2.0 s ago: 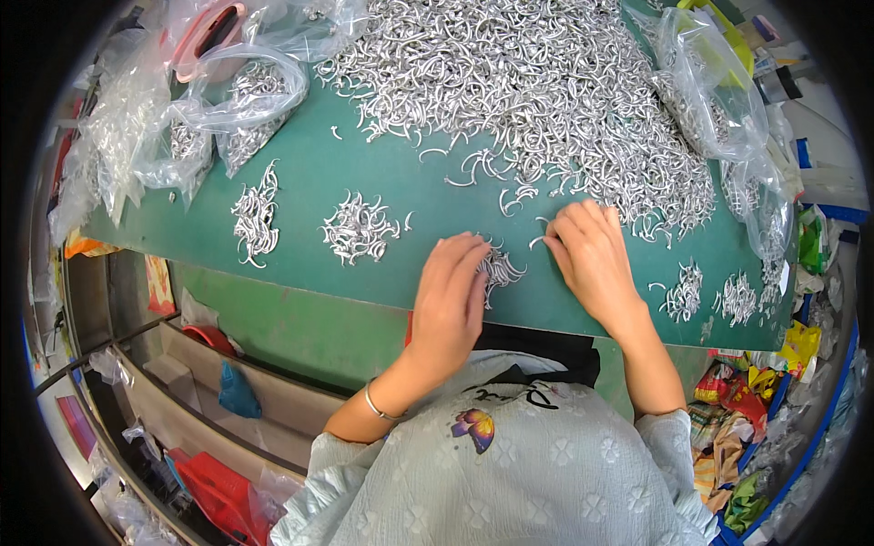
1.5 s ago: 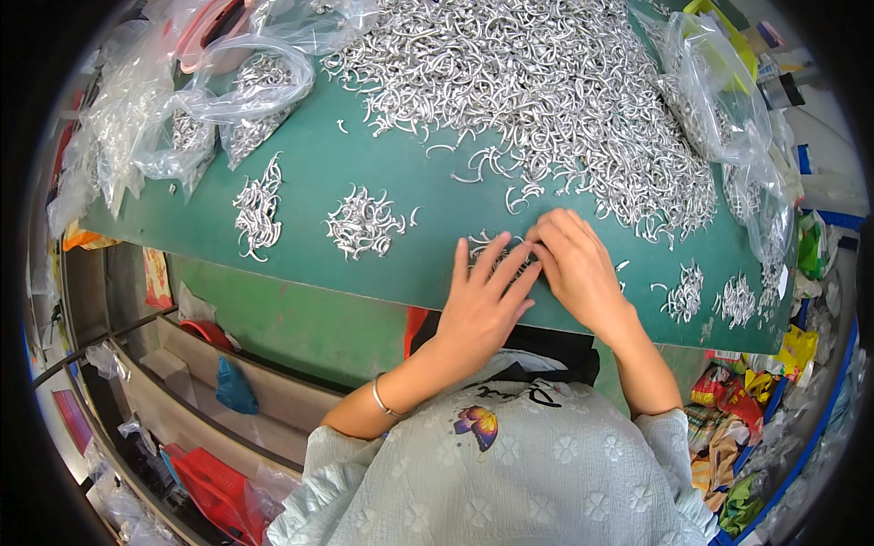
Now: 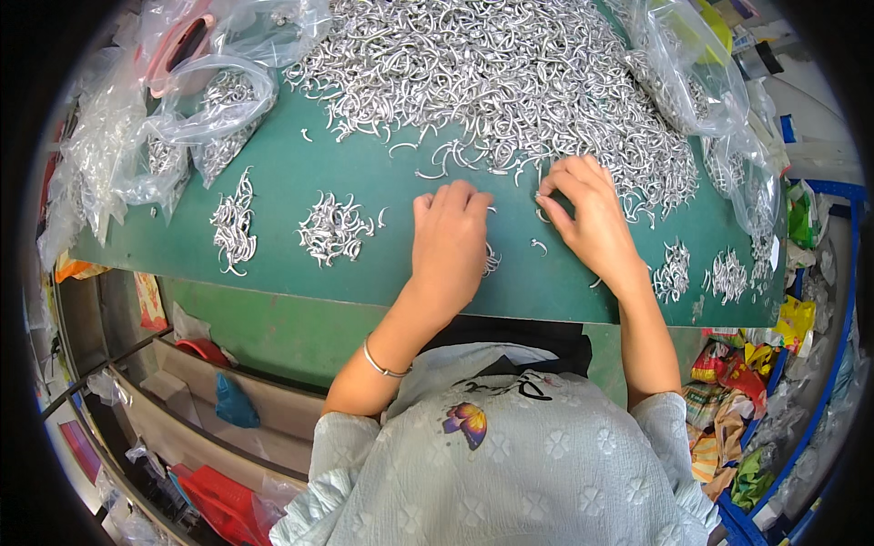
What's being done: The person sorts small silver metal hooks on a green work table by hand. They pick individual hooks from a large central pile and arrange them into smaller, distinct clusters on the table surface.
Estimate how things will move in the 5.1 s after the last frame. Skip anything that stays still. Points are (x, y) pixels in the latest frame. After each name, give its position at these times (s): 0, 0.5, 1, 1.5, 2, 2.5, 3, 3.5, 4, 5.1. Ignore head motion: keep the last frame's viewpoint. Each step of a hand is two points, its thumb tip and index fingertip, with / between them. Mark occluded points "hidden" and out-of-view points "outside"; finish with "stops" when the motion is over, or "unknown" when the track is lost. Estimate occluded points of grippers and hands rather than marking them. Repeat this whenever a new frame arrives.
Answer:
short silver hook: (539, 246) (539, 246) (539, 244) (499, 242) (506, 236) hidden hidden hidden hidden hidden
left hand: (481, 213)/(489, 198) (469, 239)/(491, 230) (471, 253)/(487, 236) (449, 250)/(456, 226) (484, 267)/(492, 240) (480, 229)/(483, 218) (418, 231)/(421, 211) (445, 246)/(452, 222) (517, 267)/(533, 236) (525, 279)/(549, 245)
right hand: (545, 198)/(550, 193) (546, 232)/(549, 217) (549, 251)/(555, 234) (508, 247)/(509, 238) (525, 241)/(525, 233) (549, 230)/(550, 226) (521, 216)/(527, 208) (538, 241)/(542, 233) (592, 196)/(585, 176) (581, 240)/(582, 230)

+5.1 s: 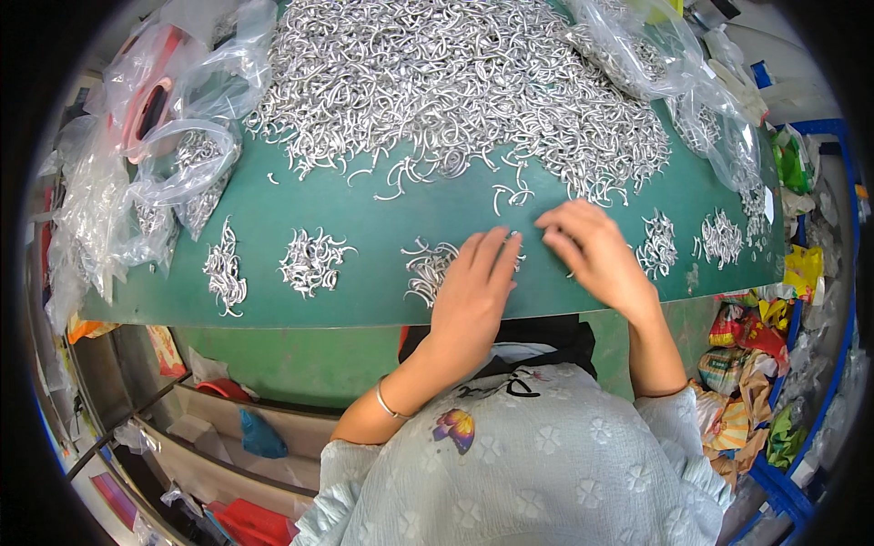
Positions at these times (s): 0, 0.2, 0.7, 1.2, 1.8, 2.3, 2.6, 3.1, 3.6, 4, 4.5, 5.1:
long curved silver hook: (496, 199) (496, 199) (496, 199) (496, 199) (496, 199) (496, 199) (491, 216) (698, 214) hidden hidden hidden hidden
left hand: (501, 280)/(518, 242) (500, 286)/(530, 251) (501, 301)/(524, 266) (502, 292)/(531, 262) (503, 292)/(528, 264) (507, 296)/(528, 269) (505, 296)/(528, 269) (502, 291)/(521, 267) (415, 245)/(426, 225) (331, 257)/(330, 241) (346, 271)/(344, 254) (377, 263)/(370, 243)
right hand: (551, 230)/(550, 220) (596, 212)/(596, 202) (533, 240)/(537, 234) (532, 241)/(534, 240) (547, 202)/(549, 185) (510, 210)/(511, 202) (508, 211)/(508, 203) (696, 219)/(700, 217) (613, 240)/(618, 221) (560, 266)/(559, 245) (500, 266)/(504, 255) (483, 250)/(481, 235)

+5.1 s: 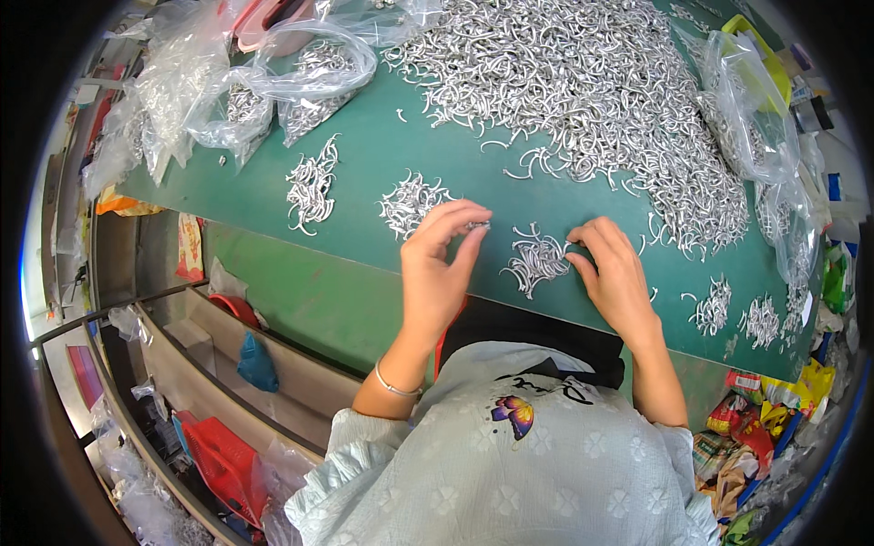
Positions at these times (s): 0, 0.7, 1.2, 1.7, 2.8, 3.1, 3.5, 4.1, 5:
left hand: (483, 233)/(486, 212) (524, 258)/(551, 248) (697, 282)/(700, 278) (673, 298)/(716, 267) (602, 286)/(618, 269) (610, 309)/(622, 296) (602, 308)/(615, 298) (592, 314)/(606, 304) (593, 323)/(610, 312)
right hand: (573, 257)/(578, 243) (563, 269)/(567, 258) (728, 321)/(731, 317) (723, 301)/(723, 295) (629, 295)/(636, 285) (642, 260)/(644, 249) (647, 243)/(655, 234) (618, 258)/(629, 244) (658, 235)/(662, 221)

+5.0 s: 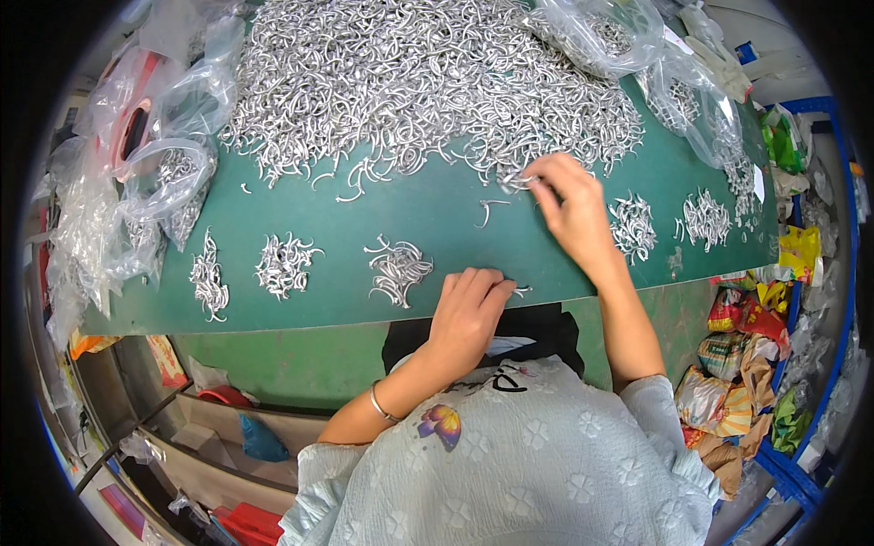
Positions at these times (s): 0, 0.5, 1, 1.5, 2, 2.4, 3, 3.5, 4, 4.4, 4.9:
right hand: (533, 182)/(530, 167) (523, 184)/(516, 154) (542, 168)/(543, 158) (522, 181)/(515, 161) (557, 191)/(557, 144) (510, 176)/(505, 158) (581, 164)/(579, 146) (544, 241)/(547, 235) (522, 260)/(528, 252) (539, 242)/(546, 234) (506, 233)/(514, 226)

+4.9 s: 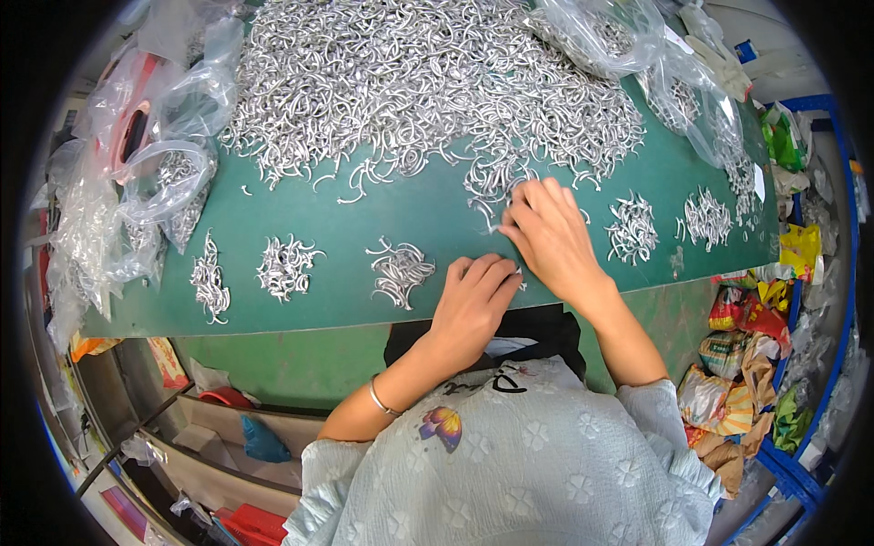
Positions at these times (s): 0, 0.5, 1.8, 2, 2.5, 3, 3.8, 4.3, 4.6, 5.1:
right hand: (508, 234)/(516, 227) (526, 240)/(534, 234) (525, 235)/(532, 222) (535, 244)/(542, 236) (547, 226)/(557, 219) (559, 203)/(564, 194) (513, 260)/(518, 253) (521, 242)/(523, 222) (496, 217)/(492, 191) (516, 206)/(510, 166)

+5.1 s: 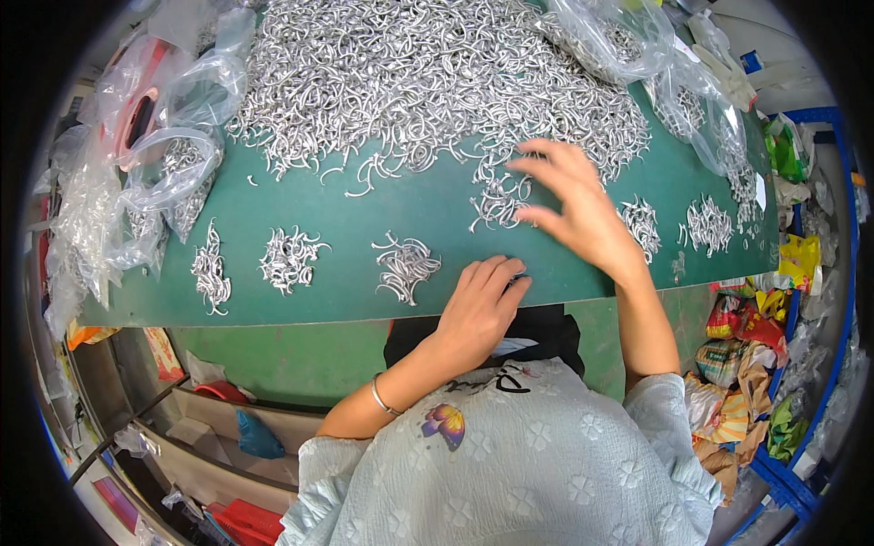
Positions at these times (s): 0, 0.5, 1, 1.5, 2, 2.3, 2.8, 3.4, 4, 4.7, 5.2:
left hand: (507, 304)/(527, 280) (510, 302)/(526, 280) (502, 301)/(523, 280) (508, 294)/(531, 273) (502, 298)/(527, 275) (499, 296)/(526, 276) (494, 293)/(519, 277) (503, 301)/(524, 282) (505, 293)/(519, 267) stops
right hand: (523, 206)/(519, 166) (576, 165)/(572, 155) (557, 204)/(567, 193) (551, 189)/(555, 182) (563, 187)/(567, 184) (611, 181)/(616, 179) (662, 204)/(670, 195) (503, 220)/(506, 203) (488, 217)/(486, 200) (535, 206)/(533, 188) (517, 190)/(521, 180)

